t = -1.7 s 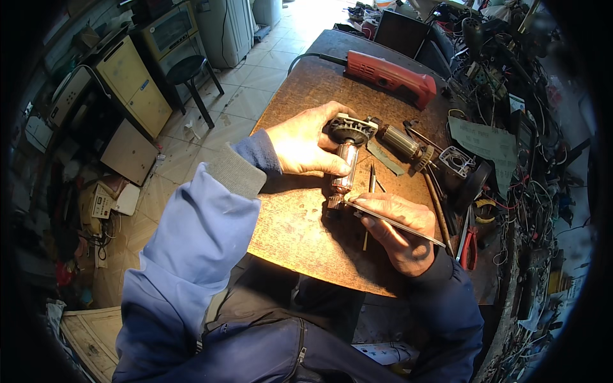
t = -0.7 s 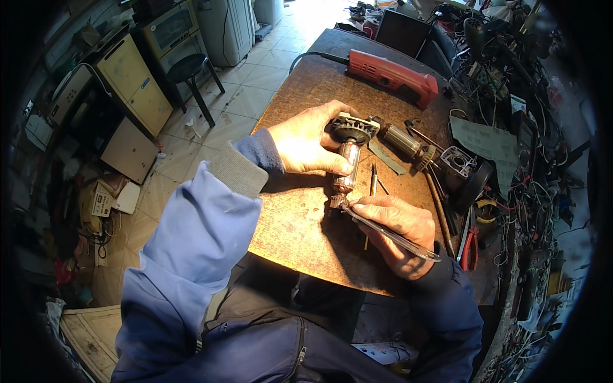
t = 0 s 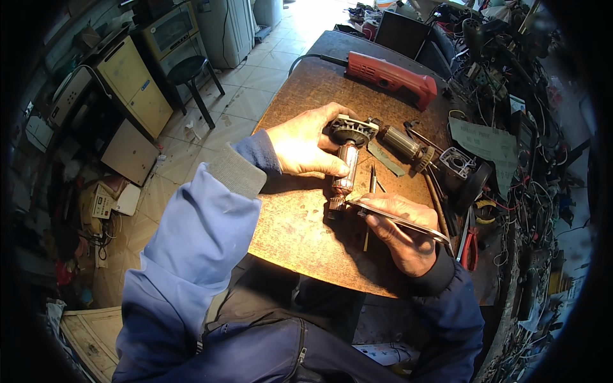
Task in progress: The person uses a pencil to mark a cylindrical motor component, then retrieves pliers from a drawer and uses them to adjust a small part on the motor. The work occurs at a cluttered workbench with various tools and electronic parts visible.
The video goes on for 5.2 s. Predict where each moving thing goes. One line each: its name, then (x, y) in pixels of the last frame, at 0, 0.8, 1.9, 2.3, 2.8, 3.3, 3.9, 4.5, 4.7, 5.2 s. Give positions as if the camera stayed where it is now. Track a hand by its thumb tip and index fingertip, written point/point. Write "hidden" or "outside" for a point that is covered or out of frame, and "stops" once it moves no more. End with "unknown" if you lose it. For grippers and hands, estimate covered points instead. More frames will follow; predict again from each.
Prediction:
flat metal utility knife: (398, 220) (396, 228) (397, 221) (396, 222) (394, 231) (396, 236) (395, 227) (396, 230) (398, 221) (398, 223)

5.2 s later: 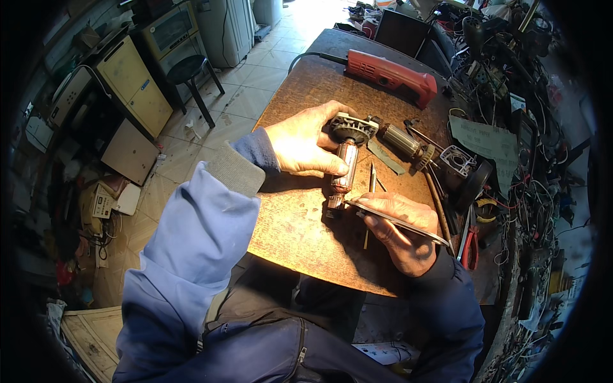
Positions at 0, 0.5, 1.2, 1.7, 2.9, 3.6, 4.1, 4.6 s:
flat metal utility knife: (397, 221) (397, 223) (397, 224) (395, 230) (397, 223) (395, 227) (393, 233) (397, 223)

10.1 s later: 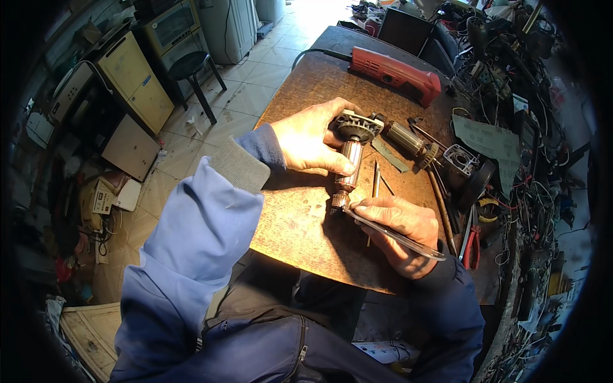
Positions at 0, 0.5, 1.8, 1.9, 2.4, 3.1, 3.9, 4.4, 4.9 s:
flat metal utility knife: (396, 235) (403, 219) (396, 235) (396, 235) (402, 220) (401, 223) (401, 235) (402, 225) (401, 228)
right hand: (368, 222)/(357, 208) (374, 215)/(368, 197) (368, 222)/(357, 207) (368, 223)/(357, 208) (372, 218)/(367, 204) (371, 217)/(365, 201) (368, 225)/(361, 211) (371, 218)/(365, 202) (368, 220)/(362, 203)

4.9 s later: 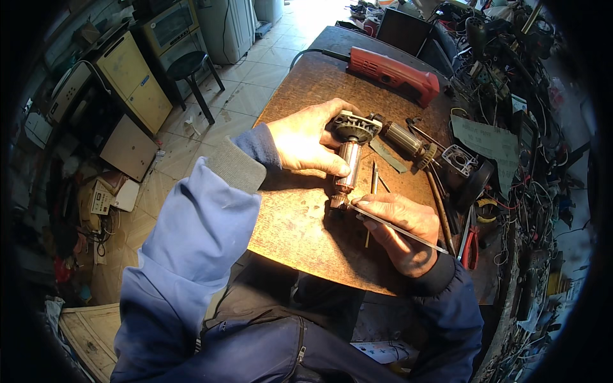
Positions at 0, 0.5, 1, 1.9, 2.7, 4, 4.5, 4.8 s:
motor armature with fan and copper commutator: (347, 163) (346, 163) (348, 164) (338, 163) (338, 160) (338, 172) (333, 173) (338, 171)
flat metal utility knife: (399, 229) (395, 236) (434, 192) (442, 168) (423, 173) hidden (426, 193) (426, 193)
gray-green sandpaper strip: (388, 155) (388, 155) (388, 155) (388, 155) (388, 155) (376, 151) (409, 156) (370, 225)
left hand: (345, 173)/(358, 117) (343, 175)/(357, 117) (343, 172)/(359, 118) (337, 171)/(350, 114) (341, 174)/(357, 105) (330, 188)/(341, 151) (329, 189)/(334, 154) (334, 187)/(336, 154)
right hand: (367, 221)/(361, 203) (363, 225)/(356, 210) (408, 189)/(393, 175) (411, 182)/(419, 185) (404, 177)/(418, 171) (384, 159)/(392, 157) (414, 149)/(418, 148) (370, 240)/(369, 223)

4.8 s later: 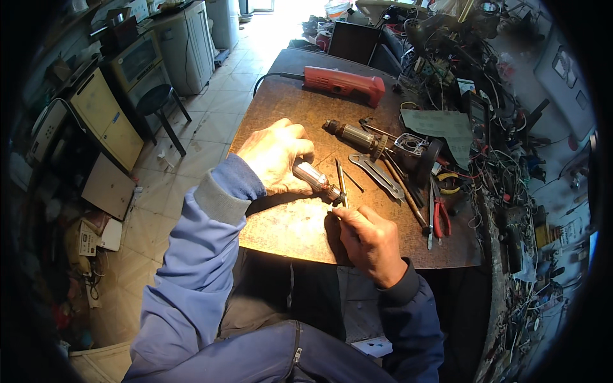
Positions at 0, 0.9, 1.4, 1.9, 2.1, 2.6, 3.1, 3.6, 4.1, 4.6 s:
motor armature with fan and copper commutator: (306, 172) (311, 170) (310, 170) (311, 169) (312, 169) (317, 174) stops
gray-green sandpaper strip: (341, 210) (347, 169) (343, 170) (343, 168) (342, 171) (342, 174) (341, 175) (346, 175) (345, 174) (344, 187)
thin pointed metal rod: (342, 191) (345, 173) (337, 161) stops
left hand: (305, 186)/(303, 158) (318, 183)/(308, 160) (318, 182)/(306, 160) (316, 180)/(308, 159) (318, 180)/(310, 160) (321, 181)/(320, 157) (318, 179)/(313, 162) stops
right hand: (345, 225)/(341, 210) (355, 173)/(354, 169) (344, 187)/(348, 174) (352, 189)/(347, 169) (350, 190)/(346, 170) (349, 186)/(346, 166) (350, 187)/(346, 167) (356, 189)/(348, 166) (363, 197)/(349, 170) (347, 185)/(345, 170)

